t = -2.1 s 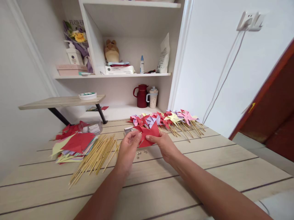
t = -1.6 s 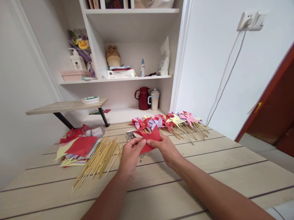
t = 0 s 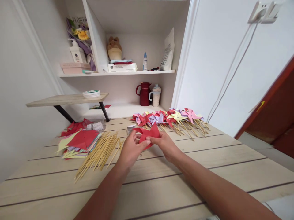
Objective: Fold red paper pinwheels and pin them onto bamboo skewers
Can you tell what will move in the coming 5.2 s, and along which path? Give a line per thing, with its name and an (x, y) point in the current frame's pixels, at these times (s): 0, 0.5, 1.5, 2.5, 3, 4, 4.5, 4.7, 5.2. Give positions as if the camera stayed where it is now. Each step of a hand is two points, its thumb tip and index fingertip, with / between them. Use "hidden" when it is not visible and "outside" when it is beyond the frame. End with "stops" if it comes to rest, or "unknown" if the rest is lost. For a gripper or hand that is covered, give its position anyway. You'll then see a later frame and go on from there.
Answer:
red paper pinwheel: (148, 135) (149, 134) (150, 134) (137, 131) (136, 132) (136, 131) (138, 131) (140, 130) (141, 130)
left hand: (152, 140)/(146, 132) (151, 137)/(150, 134) (147, 135)/(141, 128) (134, 129)/(134, 128) (133, 130)/(133, 129) (132, 130)/(132, 129) (135, 130)/(134, 130) (136, 131)/(136, 131) (138, 131)/(137, 131)
right hand: (146, 138)/(144, 136) (147, 137)/(146, 135) (147, 137)/(145, 134) (152, 134)/(155, 122) (145, 141)/(143, 129) (153, 132)/(150, 125) (144, 142)/(139, 137) (143, 144)/(137, 137) (144, 138)/(145, 141)

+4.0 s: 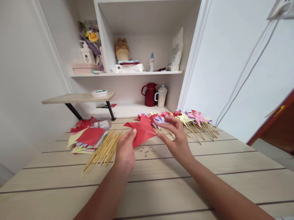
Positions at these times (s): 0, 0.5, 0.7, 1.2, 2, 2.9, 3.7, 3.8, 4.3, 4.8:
red paper pinwheel: (142, 130) (144, 130) (146, 130) (146, 130) (148, 130) (149, 129) (151, 129) (151, 129) (152, 130) (149, 129)
left hand: (138, 129)/(137, 128) (141, 130)/(140, 130) (142, 130)/(142, 131) (144, 130)/(143, 130) (144, 131)/(143, 131) (146, 132)/(146, 131) (150, 132)/(149, 132) (151, 133)/(150, 131) (153, 134)/(152, 135) (149, 133)/(148, 132)
right hand: (158, 133)/(156, 125) (149, 142)/(144, 137) (148, 143)/(143, 137) (149, 138)/(151, 141) (152, 136)/(152, 137) (153, 137)/(150, 139) (153, 135)/(154, 139) (153, 134)/(155, 139) (153, 136)/(156, 143) (154, 136)/(153, 133)

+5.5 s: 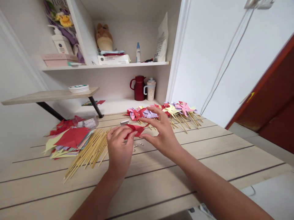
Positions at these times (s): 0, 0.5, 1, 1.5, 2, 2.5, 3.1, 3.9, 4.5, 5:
red paper pinwheel: (136, 130) (140, 130) (142, 126) (138, 127) (138, 127) (139, 127) (141, 128) (142, 125) (140, 125) (138, 132)
left hand: (137, 131)/(138, 132) (136, 131)/(137, 129) (141, 130)/(138, 128) (138, 130)/(137, 131) (139, 131)/(137, 132) (139, 130)/(137, 132) (141, 131)/(141, 131) (140, 128)/(145, 130) (136, 126)/(142, 128) (126, 123)/(134, 125)
right hand: (139, 134)/(139, 120) (140, 132)/(143, 134) (142, 128)/(142, 128) (140, 127)/(142, 134) (140, 127)/(142, 133) (139, 130)/(141, 133) (141, 129)/(146, 134) (144, 126)/(144, 128) (142, 129)/(142, 129) (139, 132)/(142, 135)

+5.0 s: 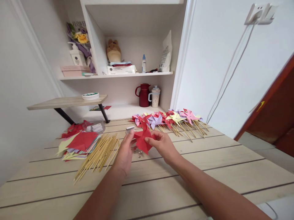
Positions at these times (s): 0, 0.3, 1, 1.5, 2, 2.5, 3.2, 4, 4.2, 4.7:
red paper pinwheel: (143, 138) (141, 141) (142, 140) (142, 143) (140, 142) (143, 138) (144, 136) (149, 130) (147, 132) (146, 134)
left hand: (132, 130)/(140, 132) (139, 133)/(142, 137) (142, 135)/(141, 138) (142, 137)/(140, 141) (138, 133)/(138, 139) (133, 130)/(134, 123) (142, 138)/(144, 135) (134, 130)/(137, 128) (147, 138)/(148, 137) (145, 137)/(144, 134)
right hand: (144, 138)/(147, 141) (142, 142)/(145, 144) (143, 140)/(147, 144) (142, 140)/(143, 147) (143, 139)/(143, 144) (146, 136)/(147, 141) (146, 134)/(145, 140) (152, 130)/(153, 134) (149, 133)/(151, 137) (148, 136)/(149, 139)

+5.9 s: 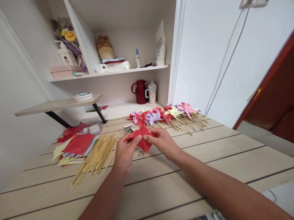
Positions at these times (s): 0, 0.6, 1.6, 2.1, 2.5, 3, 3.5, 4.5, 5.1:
red paper pinwheel: (142, 135) (143, 137) (144, 132) (143, 135) (145, 131) (146, 129) (146, 129) (142, 135) (133, 133)
left hand: (142, 134)/(139, 132) (142, 135)/(142, 136) (146, 136)/(145, 132) (143, 135)/(142, 135) (143, 134)/(143, 133) (140, 133)/(142, 134) (131, 129)/(136, 128) (140, 134)/(139, 135) (131, 131)/(131, 133)
right hand: (143, 136)/(147, 141) (143, 136)/(146, 140) (146, 132)/(148, 137) (144, 135)/(150, 141) (147, 131)/(149, 137) (148, 130)/(149, 134) (148, 129)/(149, 134) (144, 134)/(146, 141) (142, 144)/(140, 134)

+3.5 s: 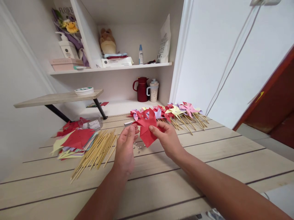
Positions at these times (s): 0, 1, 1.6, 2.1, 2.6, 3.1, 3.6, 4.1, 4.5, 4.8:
red paper pinwheel: (147, 126) (143, 132) (135, 129) (137, 128) (139, 127) (139, 130) (141, 128) (139, 127) (141, 129) (141, 129)
left hand: (133, 125)/(137, 125) (142, 130)/(140, 131) (132, 128)/(132, 130) (136, 129)/(135, 130) (137, 129)/(136, 131) (139, 130)/(138, 131) (141, 130)/(140, 132) (140, 129)/(139, 128) stops
right hand: (150, 126)/(151, 131) (145, 131)/(147, 137) (143, 141)/(142, 130) (141, 137)/(143, 140) (144, 133)/(146, 137) (141, 136)/(147, 143) (142, 134)/(148, 140) (145, 131)/(145, 134) (153, 125)/(149, 116) (145, 132)/(145, 118)

